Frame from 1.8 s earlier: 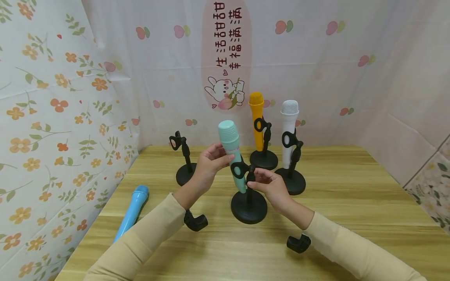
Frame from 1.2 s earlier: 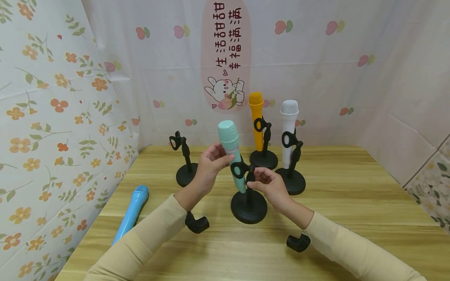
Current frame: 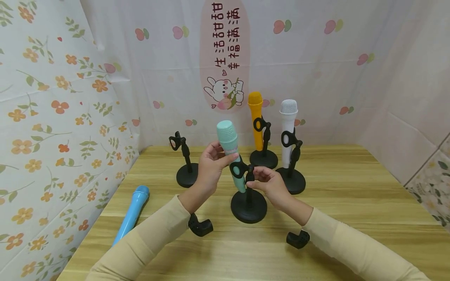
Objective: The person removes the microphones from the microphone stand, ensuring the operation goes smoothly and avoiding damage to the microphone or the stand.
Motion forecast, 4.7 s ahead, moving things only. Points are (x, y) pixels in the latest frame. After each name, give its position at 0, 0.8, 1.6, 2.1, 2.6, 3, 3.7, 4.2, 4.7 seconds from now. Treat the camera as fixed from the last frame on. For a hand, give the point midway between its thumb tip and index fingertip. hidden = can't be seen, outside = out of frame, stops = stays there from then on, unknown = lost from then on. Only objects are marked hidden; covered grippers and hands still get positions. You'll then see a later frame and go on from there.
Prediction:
mint green microphone: (234, 158) (234, 158) (233, 156) (231, 154) (230, 153) (230, 152) (226, 151) stops
left hand: (235, 149) (234, 148) (232, 146) (230, 144) (229, 143) (228, 142) (224, 141) stops

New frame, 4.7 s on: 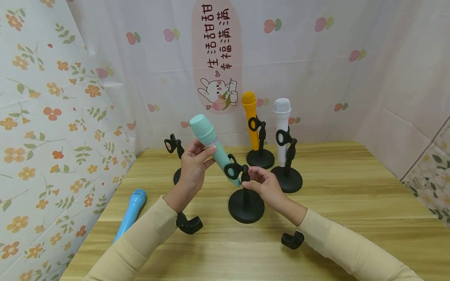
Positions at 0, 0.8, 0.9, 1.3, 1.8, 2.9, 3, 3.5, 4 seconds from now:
mint green microphone: (218, 152) (215, 152) (214, 153) (210, 156) (209, 162) (207, 179) (207, 182) (200, 193) (193, 203)
black microphone stand: (246, 193) (246, 193) (246, 193) (246, 193) (246, 193) (245, 188) (244, 186) (241, 178) (237, 170)
left hand: (215, 143) (211, 144) (209, 145) (205, 147) (207, 149) (207, 163) (207, 165) (202, 174) (195, 182)
right hand: (247, 178) (246, 178) (246, 179) (246, 178) (247, 178) (246, 172) (245, 171) (243, 162) (240, 152)

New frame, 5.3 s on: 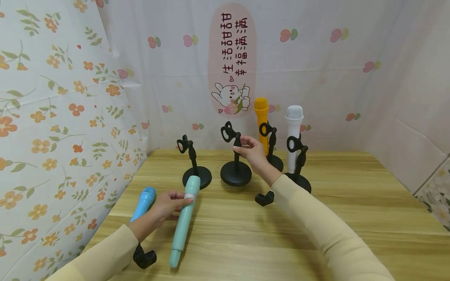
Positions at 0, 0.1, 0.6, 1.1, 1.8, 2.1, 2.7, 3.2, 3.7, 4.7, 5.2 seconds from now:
mint green microphone: (184, 219) (183, 220) (179, 224) (174, 228) stops
black microphone stand: (236, 160) (235, 160) (232, 160) (230, 159) (228, 160) stops
left hand: (192, 200) (191, 201) (186, 204) (182, 209) (180, 211) (179, 210) (179, 210) stops
right hand: (238, 143) (236, 143) (233, 143) (230, 142) (228, 143) (227, 143) stops

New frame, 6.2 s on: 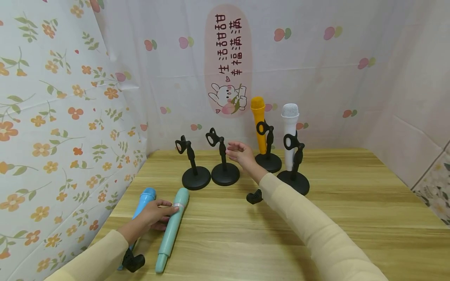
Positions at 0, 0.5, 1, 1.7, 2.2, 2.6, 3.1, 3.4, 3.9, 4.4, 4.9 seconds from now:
left hand: (176, 208) (175, 205) (176, 198) (194, 187) (221, 178) (238, 167) (247, 148) (250, 139) (256, 125) (257, 117) (259, 115)
right hand: (230, 148) (234, 150) (238, 154) (245, 157) (255, 155) (263, 152) (265, 144) (270, 141) (272, 135) stops

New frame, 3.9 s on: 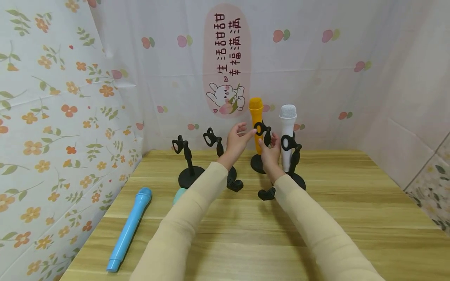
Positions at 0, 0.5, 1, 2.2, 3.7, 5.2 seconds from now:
yellow microphone: (257, 126) (257, 126) (258, 126) (257, 127) (246, 128) (247, 147)
black microphone stand: (266, 151) (266, 151) (266, 151) (266, 152) (255, 156) (257, 177)
left hand: (254, 126) (255, 117) (257, 116) (256, 116) (245, 116) (246, 134)
right hand: (270, 135) (269, 133) (270, 133) (270, 133) (260, 135) (260, 155)

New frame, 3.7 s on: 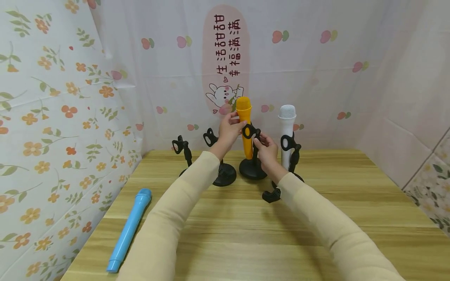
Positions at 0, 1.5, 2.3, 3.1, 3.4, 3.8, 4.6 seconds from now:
yellow microphone: (246, 128) (247, 147) (250, 158) (250, 163) stops
black microphone stand: (255, 156) (257, 177) (259, 190) (260, 194) stops
left hand: (245, 116) (246, 134) (249, 146) (248, 153) stops
right hand: (259, 135) (260, 155) (263, 169) (263, 174) stops

